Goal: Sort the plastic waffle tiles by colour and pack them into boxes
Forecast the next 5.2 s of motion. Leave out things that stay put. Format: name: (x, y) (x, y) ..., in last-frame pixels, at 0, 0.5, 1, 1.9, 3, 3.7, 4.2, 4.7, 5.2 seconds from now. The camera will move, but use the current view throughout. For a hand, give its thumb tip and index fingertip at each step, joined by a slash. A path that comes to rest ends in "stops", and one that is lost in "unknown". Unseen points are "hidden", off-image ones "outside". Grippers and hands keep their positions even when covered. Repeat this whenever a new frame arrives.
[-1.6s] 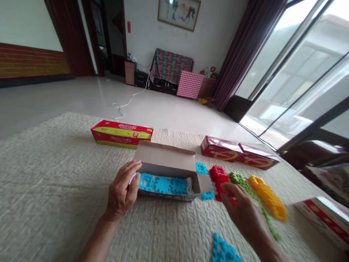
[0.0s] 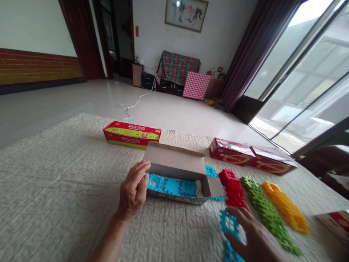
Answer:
blue window waffle tile: (230, 224) (183, 183) (157, 182) stops
blue arch waffle tile: hidden hidden hidden hidden (178, 181) (172, 186) stops
blue waffle tile with hole: hidden hidden hidden hidden hidden hidden hidden (213, 204) (241, 205)
right hand: (228, 229)/(222, 211) (179, 190)/(177, 173) (154, 183)/(151, 170) (218, 200)/(215, 183) (179, 189)/(174, 171) (229, 186)/(224, 178) (219, 198)/(213, 183) (217, 207)/(213, 198) (240, 209)/(238, 193)

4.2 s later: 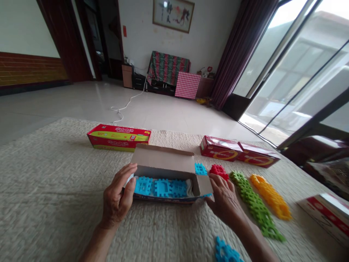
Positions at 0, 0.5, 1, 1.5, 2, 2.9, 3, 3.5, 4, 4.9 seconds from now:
blue waffle tile with hole: hidden (205, 202) (231, 201) (187, 181) (179, 188) (179, 188) (179, 188) (179, 188) (179, 188) hidden
blue window waffle tile: hidden hidden hidden hidden hidden hidden (209, 181) (209, 201) (223, 195) (180, 187)
right hand: (210, 196)/(204, 181) (208, 205)/(205, 197) (230, 205)/(228, 189) (187, 189)/(184, 174) (217, 181)/(213, 175) (213, 183)/(206, 176) (214, 182)/(208, 180) (219, 203)/(210, 191) (225, 203)/(220, 190) (198, 185)/(192, 175)

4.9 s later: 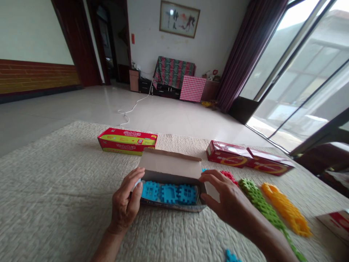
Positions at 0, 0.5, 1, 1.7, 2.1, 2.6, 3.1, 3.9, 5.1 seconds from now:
blue window waffle tile: hidden (208, 176) (212, 176) (153, 188) (150, 191) stops
solid blue waffle tile: hidden hidden hidden (208, 176) (208, 176) (208, 176) (210, 176) (172, 189) (169, 191)
right hand: (207, 193)/(200, 182) (211, 180)/(203, 171) (216, 179)/(211, 171) (157, 195)/(152, 182) (207, 174)/(205, 167) (215, 181)/(205, 171) (215, 180)/(209, 173) (178, 200)/(172, 183) (220, 180)/(216, 173)

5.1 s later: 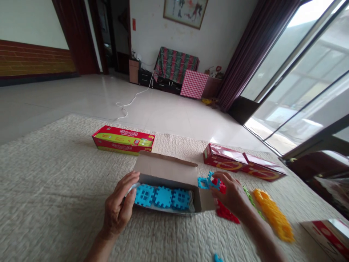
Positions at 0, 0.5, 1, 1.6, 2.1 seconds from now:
blue waffle tile with opening: (214, 181) (208, 193) (192, 196) (182, 199) (182, 199)
right hand: (214, 186)/(211, 178) (208, 205)/(206, 190) (193, 207)/(188, 193) (212, 188)/(207, 181) (202, 187)/(200, 184)

